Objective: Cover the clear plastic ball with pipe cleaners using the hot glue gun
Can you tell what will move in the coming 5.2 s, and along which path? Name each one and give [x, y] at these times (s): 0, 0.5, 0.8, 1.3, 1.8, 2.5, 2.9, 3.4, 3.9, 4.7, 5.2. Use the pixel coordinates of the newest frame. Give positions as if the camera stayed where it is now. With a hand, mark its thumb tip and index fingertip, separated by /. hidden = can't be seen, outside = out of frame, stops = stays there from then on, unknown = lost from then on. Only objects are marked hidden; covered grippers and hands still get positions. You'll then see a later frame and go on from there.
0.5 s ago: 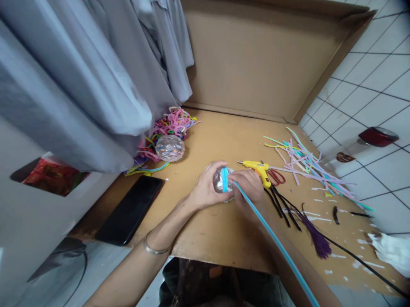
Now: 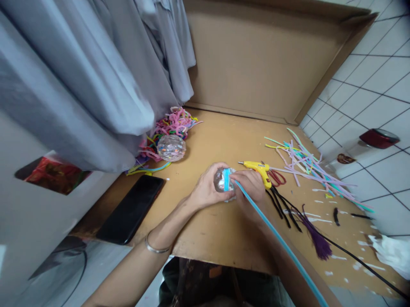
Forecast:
long blue pipe cleaners: [279, 239] [275, 240] [256, 236] [230, 242] [235, 241] [230, 246] [235, 246] [246, 227] [238, 240] [239, 245] [240, 241]
left hand: [233, 192]/[228, 170] [234, 192]/[232, 172] [233, 194]/[233, 175] [233, 198]/[233, 181] [233, 197]/[233, 180] [233, 198]/[233, 181] [233, 198]/[233, 179] [234, 206]/[237, 177] [234, 204]/[236, 178] stops
right hand: [234, 180]/[229, 179] [234, 181]/[228, 179] [235, 184]/[227, 178] [243, 176]/[229, 172] [242, 176]/[227, 170] [237, 175]/[226, 172] [237, 176]/[225, 170] [239, 177]/[228, 172] [241, 182]/[228, 171] [237, 177]/[229, 171] [240, 181]/[230, 168]

